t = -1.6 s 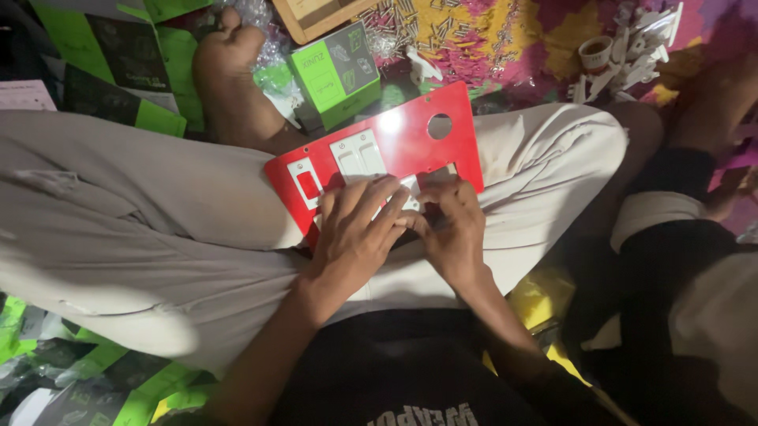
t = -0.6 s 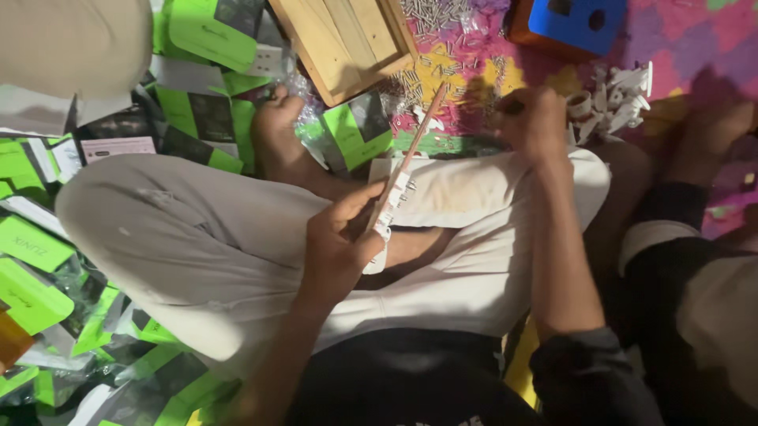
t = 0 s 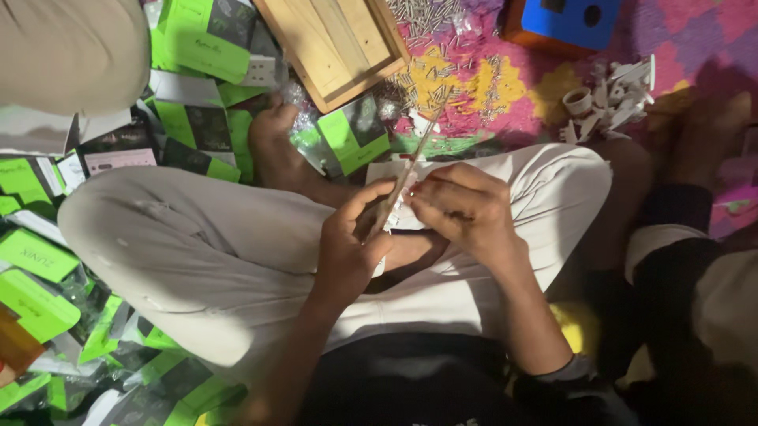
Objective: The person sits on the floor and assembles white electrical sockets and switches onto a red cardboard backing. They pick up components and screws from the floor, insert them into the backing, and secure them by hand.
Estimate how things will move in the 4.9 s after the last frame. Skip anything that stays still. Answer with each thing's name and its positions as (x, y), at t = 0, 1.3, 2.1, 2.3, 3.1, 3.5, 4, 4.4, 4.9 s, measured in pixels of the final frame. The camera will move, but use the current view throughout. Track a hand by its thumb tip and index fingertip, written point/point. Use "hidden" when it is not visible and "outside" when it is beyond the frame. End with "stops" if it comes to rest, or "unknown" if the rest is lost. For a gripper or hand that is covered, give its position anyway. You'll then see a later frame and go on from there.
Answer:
red switchboard panel: (400, 187) (406, 181) (418, 170) (421, 170) (407, 173) (420, 174) (380, 210) (382, 204) (377, 214)
left hand: (388, 236)/(393, 189) (394, 233)/(401, 188) (398, 232)/(406, 190) (398, 234)/(406, 192) (391, 233)/(398, 188) (408, 240)/(406, 181) (388, 270)/(416, 245) (393, 258)/(393, 228) (425, 246)/(409, 206)
right hand: (414, 200)/(416, 189) (428, 186)/(428, 179) (427, 184)/(425, 176) (425, 183)/(424, 172) (415, 186)/(418, 174) (425, 197)/(420, 193) outside outside (443, 224)/(434, 202)

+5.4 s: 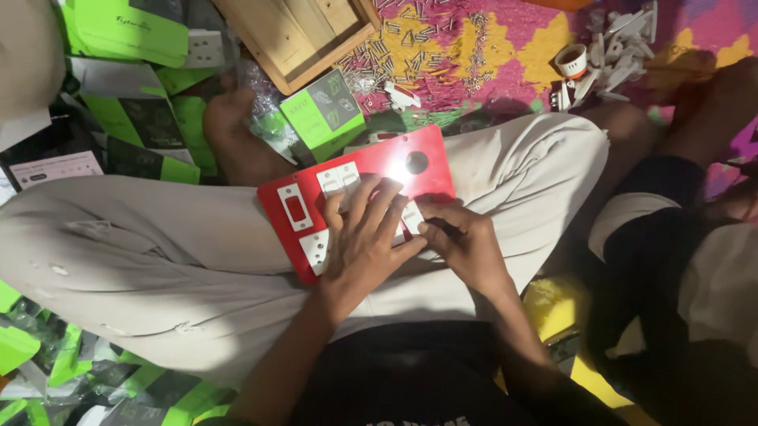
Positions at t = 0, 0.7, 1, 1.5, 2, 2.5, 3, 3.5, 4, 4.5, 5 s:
white switch module: (411, 218) (414, 214) (416, 209) (418, 210) (415, 212) (417, 200) (421, 210) (424, 219) (417, 202) stops
small metal screw: hidden hidden hidden hidden hidden hidden hidden hidden hidden (434, 191) (446, 180)
left hand: (422, 239)/(402, 198) (420, 232)/(399, 215) (421, 234)/(401, 204) (426, 231)/(417, 193) (409, 239)/(421, 198) (420, 230)/(415, 225) (422, 224)/(422, 200) (426, 218)/(415, 215) (414, 207)/(408, 191) (413, 204)/(405, 181) (421, 219)/(390, 184)
right hand: (422, 231)/(420, 208) (405, 207)/(395, 172) (408, 199)/(416, 160) (432, 99)/(435, 93) (410, 63)/(411, 59) (415, 50)/(426, 47) (468, 104)/(472, 104) (463, 212)/(455, 205) (426, 208)/(426, 211) (427, 196)/(433, 186) (443, 191)/(441, 185)

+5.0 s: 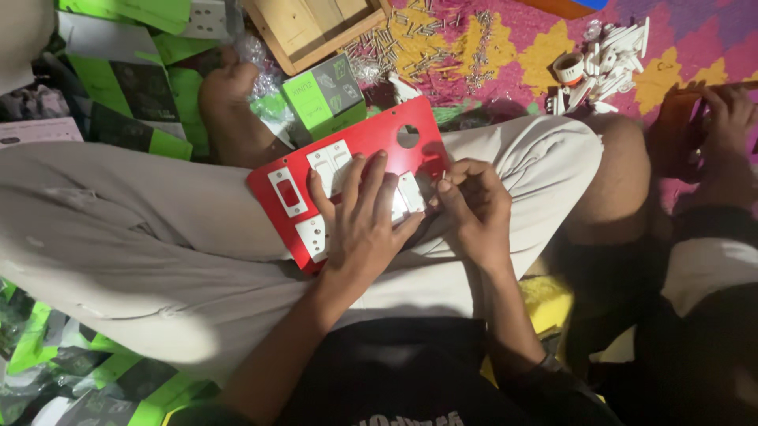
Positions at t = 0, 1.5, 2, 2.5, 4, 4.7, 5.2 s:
red switchboard panel: (349, 182) (350, 187) (353, 185) (370, 165) (395, 193) stops
white switch module: (409, 195) (409, 196) (410, 197) (354, 155) (382, 170) stops
small metal screw: (444, 175) (402, 168) hidden hidden hidden hidden hidden
left hand: (417, 212)/(389, 175) (414, 210)/(388, 178) (403, 220)/(398, 177) (359, 222)/(375, 187) (376, 229)/(398, 200) (372, 227)/(387, 200) (371, 232)/(387, 204)
right hand: (440, 185)/(439, 180) (405, 172)/(411, 172) (472, 91)/(481, 81) (456, 78)/(476, 71) (415, 171)/(406, 170) (429, 188)/(412, 186) (446, 188)/(416, 168)

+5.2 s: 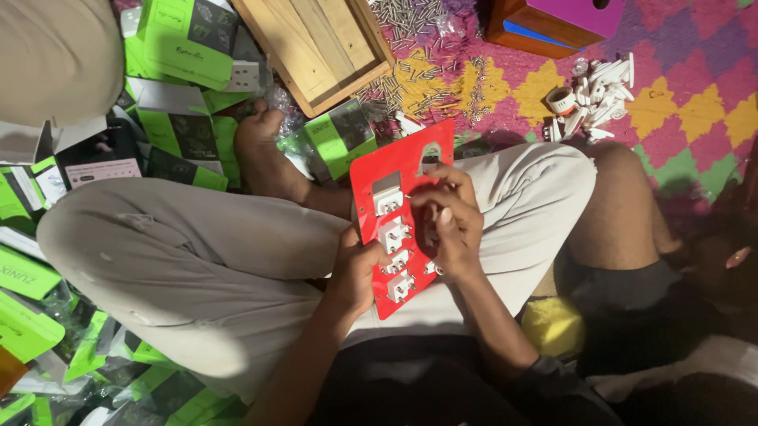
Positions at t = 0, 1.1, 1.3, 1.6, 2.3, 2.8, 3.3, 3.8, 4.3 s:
red switchboard panel: (402, 213) (388, 228) (385, 226) stops
white switch module: (387, 200) (432, 243) (425, 243) (426, 245) (428, 247) (428, 245) (428, 244) stops
small metal screw: hidden hidden hidden hidden (462, 254) (432, 270) (424, 266) hidden hidden
left hand: (382, 253)/(397, 227) (412, 270)/(441, 240) (412, 263)/(435, 243) (404, 262)/(423, 244) (404, 264)/(424, 245) (406, 266)/(425, 245) (413, 265)/(422, 248) (421, 273)/(422, 264) (417, 275)/(432, 262)
right hand: (446, 209)/(420, 193) (406, 66)/(405, 59) (419, 53)/(424, 61) (441, 51)/(439, 57) (467, 256)/(473, 231) (441, 274)/(435, 269) (430, 262)/(443, 258) (427, 268)/(442, 265) (440, 265)/(449, 253)

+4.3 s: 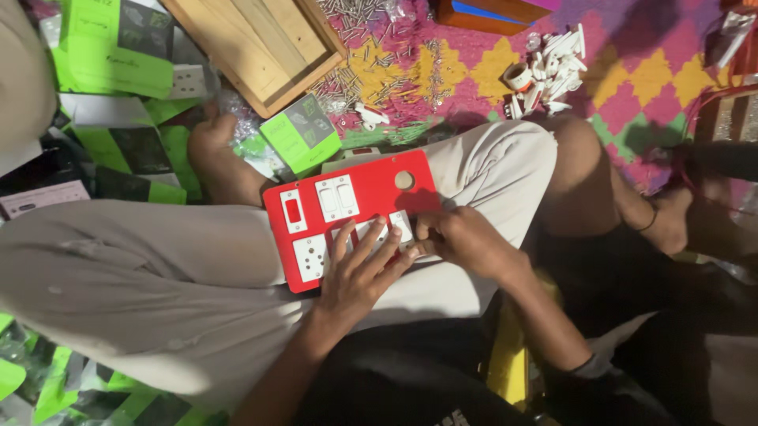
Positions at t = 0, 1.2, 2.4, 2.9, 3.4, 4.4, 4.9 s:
red switchboard panel: (353, 219) (360, 165) (344, 170) (352, 168) (359, 165) (359, 160) (358, 156)
white switch module: (400, 227) (363, 155) (343, 148) (351, 152) (359, 149) (362, 149) hidden
left hand: (396, 263)/(409, 248) (345, 199)/(347, 142) (318, 195)/(316, 137) (325, 199)/(324, 138) (331, 189)/(335, 140) (343, 196)/(346, 143) (345, 198)/(347, 140)
right hand: (418, 250)/(426, 237) (432, 87)/(441, 82) (428, 97)/(437, 90) (413, 61)/(414, 51) (395, 63)/(396, 55) (392, 136)/(395, 125) (363, 156)/(366, 145)

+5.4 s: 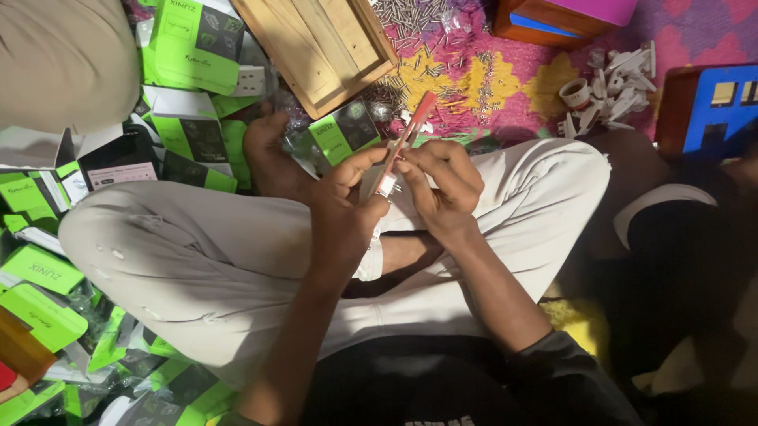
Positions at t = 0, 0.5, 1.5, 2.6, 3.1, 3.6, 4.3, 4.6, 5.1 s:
left hand: (381, 199)/(390, 152) (387, 194)/(398, 151) (381, 193)/(398, 161) (380, 188)/(396, 155) (383, 190)/(399, 157) (381, 190)/(396, 158) (387, 192)/(399, 153) (390, 194)/(402, 153) (394, 198)/(408, 155)
right hand: (402, 162)/(409, 150) (405, 157)/(415, 152) (400, 162)/(411, 152) (405, 160)/(416, 153) (405, 159)/(412, 150) (404, 165)/(412, 154) (421, 145)/(420, 143) (424, 146)/(422, 144) (425, 151)/(425, 146)

